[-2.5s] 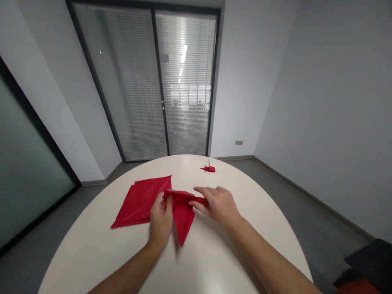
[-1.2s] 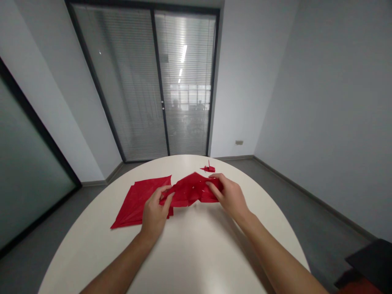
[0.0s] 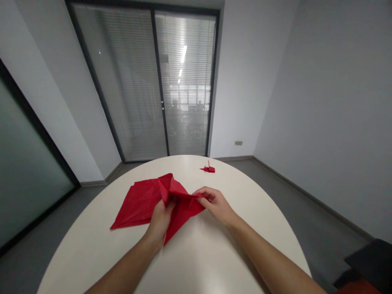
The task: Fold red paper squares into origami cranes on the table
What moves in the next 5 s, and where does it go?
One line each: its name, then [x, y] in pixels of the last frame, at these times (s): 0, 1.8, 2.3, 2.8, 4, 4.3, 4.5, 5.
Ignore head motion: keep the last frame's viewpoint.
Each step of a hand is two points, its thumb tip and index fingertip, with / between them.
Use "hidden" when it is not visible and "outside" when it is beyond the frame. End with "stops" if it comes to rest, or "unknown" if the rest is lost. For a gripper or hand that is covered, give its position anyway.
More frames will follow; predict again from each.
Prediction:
red paper square: [179, 204] [150, 194] [143, 197] [145, 201] stops
red origami crane paper: [209, 169] [209, 169] [202, 164] [179, 187] [188, 200] [191, 199] [195, 201] [197, 202]
left hand: [179, 195]/[181, 192] [142, 181]/[141, 188] [162, 192]/[159, 181] [185, 193]/[175, 184] [195, 210]/[181, 192] [193, 206]/[188, 199] [192, 205]/[188, 204] [195, 208]/[192, 208]
right hand: [196, 197]/[193, 196] [205, 182]/[203, 176] [203, 170]/[203, 166] [187, 191]/[185, 181] [192, 202]/[192, 196] [192, 202]/[191, 197] [195, 198]/[196, 197] [195, 198]/[197, 198]

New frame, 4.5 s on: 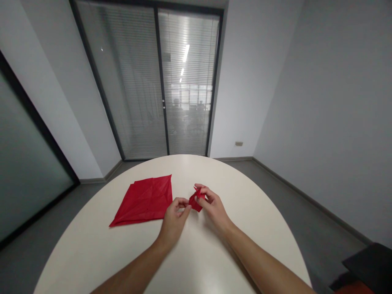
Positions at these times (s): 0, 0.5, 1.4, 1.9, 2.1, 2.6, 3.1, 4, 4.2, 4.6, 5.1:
red origami crane paper: [196, 201] [197, 202] [189, 195] [191, 195] [192, 195] [190, 198] [198, 206] [190, 201] stops
left hand: [192, 205]/[189, 204] [195, 207]/[192, 207] [192, 202]/[189, 203] [188, 201]/[187, 201] [187, 200]/[187, 202] [189, 203]/[189, 202] [197, 210]/[195, 211] [184, 198]/[184, 194] [184, 198]/[181, 192] [185, 199]/[180, 191] [184, 200]/[178, 191]
right hand: [195, 197]/[197, 196] [196, 198]/[197, 198] [192, 206]/[193, 192] [193, 199]/[193, 199] [190, 204]/[190, 199] [194, 200]/[191, 198] [199, 195]/[199, 193] [197, 206]/[192, 205] [199, 213]/[193, 212] [197, 207]/[197, 211] [198, 194]/[200, 199]

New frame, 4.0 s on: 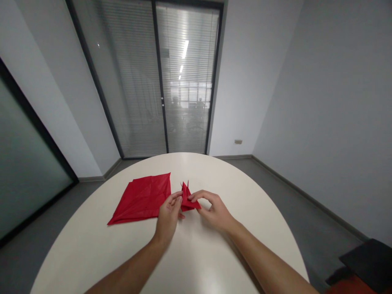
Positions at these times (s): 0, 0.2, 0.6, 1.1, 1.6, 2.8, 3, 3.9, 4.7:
red origami crane paper: [188, 199] [186, 199] [189, 202] [189, 201] [190, 205] [199, 203] [199, 205] [192, 201] [191, 207]
left hand: [183, 196]/[183, 193] [182, 196]/[180, 190] [183, 197]/[178, 189] [182, 199]/[176, 190] [187, 200]/[177, 189] [193, 205]/[191, 199] [195, 207]/[190, 197] [190, 206]/[189, 202] [188, 205]/[186, 195]
right hand: [195, 204]/[190, 203] [197, 212]/[191, 211] [195, 205]/[195, 209] [196, 193]/[198, 197] [197, 190]/[193, 194] [193, 199]/[211, 176] [193, 199]/[202, 186] [191, 201]/[189, 200] [194, 207]/[189, 195]

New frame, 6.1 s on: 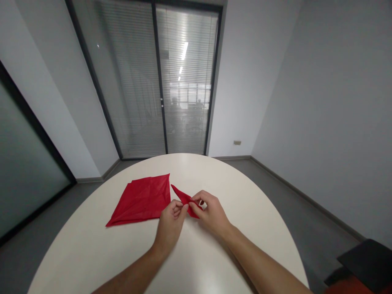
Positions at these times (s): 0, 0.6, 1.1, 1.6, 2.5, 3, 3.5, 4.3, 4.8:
red origami crane paper: [187, 200] [185, 198] [182, 197] [182, 198] [194, 207] [197, 208] [185, 201] [189, 202] [190, 199]
left hand: [189, 205]/[187, 209] [185, 202]/[185, 202] [182, 200]/[182, 195] [180, 200]/[179, 197] [190, 203]/[187, 190] [192, 208]/[191, 207] [187, 203]/[184, 196] [188, 205]/[187, 199] [185, 205]/[181, 207]
right hand: [192, 203]/[189, 203] [188, 207]/[186, 200] [188, 207]/[183, 204] [185, 211]/[189, 212] [198, 199]/[197, 197] [201, 196]/[207, 197] [194, 202]/[192, 194] [196, 195]/[192, 194] [197, 194]/[194, 192]

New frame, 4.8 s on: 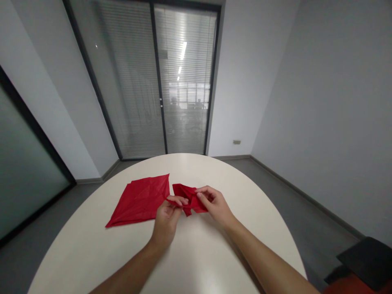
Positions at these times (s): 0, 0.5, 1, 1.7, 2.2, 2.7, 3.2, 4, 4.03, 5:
red origami crane paper: [190, 199] [194, 199] [188, 193] [186, 197] [189, 195] [184, 190] [190, 190] [200, 190] [201, 190] [178, 201]
left hand: [184, 205]/[180, 207] [184, 212]/[192, 216] [182, 205]/[185, 201] [183, 204]/[184, 199] [185, 204]/[182, 196] [176, 198]/[176, 193] [180, 200]/[176, 188] [187, 204]/[185, 195] [187, 204]/[186, 196] [161, 181]/[163, 185]
right hand: [196, 194]/[193, 192] [210, 182]/[211, 183] [192, 205]/[187, 196] [197, 207]/[192, 203] [196, 205]/[195, 202] [191, 204]/[195, 201] [195, 203]/[199, 200] [210, 191]/[210, 191] [210, 191]/[210, 191] [208, 194]/[204, 178]

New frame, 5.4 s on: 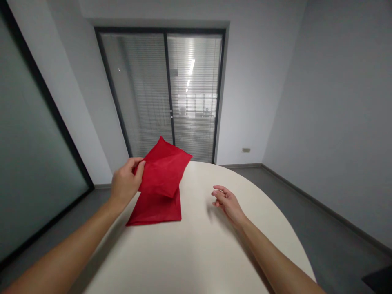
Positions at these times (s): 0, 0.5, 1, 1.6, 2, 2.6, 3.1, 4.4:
red origami crane paper: [164, 167] [160, 200] [152, 201] [132, 194] [134, 193] [134, 193] [134, 193] [177, 198]
stack of red paper squares: [156, 211] [156, 211] [155, 205] [133, 197] stops
left hand: [145, 165]/[147, 163] [149, 213]/[159, 208] [172, 219]/[173, 204] [166, 194]/[165, 190] [184, 203]/[184, 195] [184, 203]/[184, 195] [172, 192]/[168, 183] [201, 210]/[200, 199]
right hand: [213, 192]/[213, 188] [213, 191]/[213, 189] [209, 196]/[208, 195] [201, 206]/[200, 200] [195, 204]/[197, 192] unknown

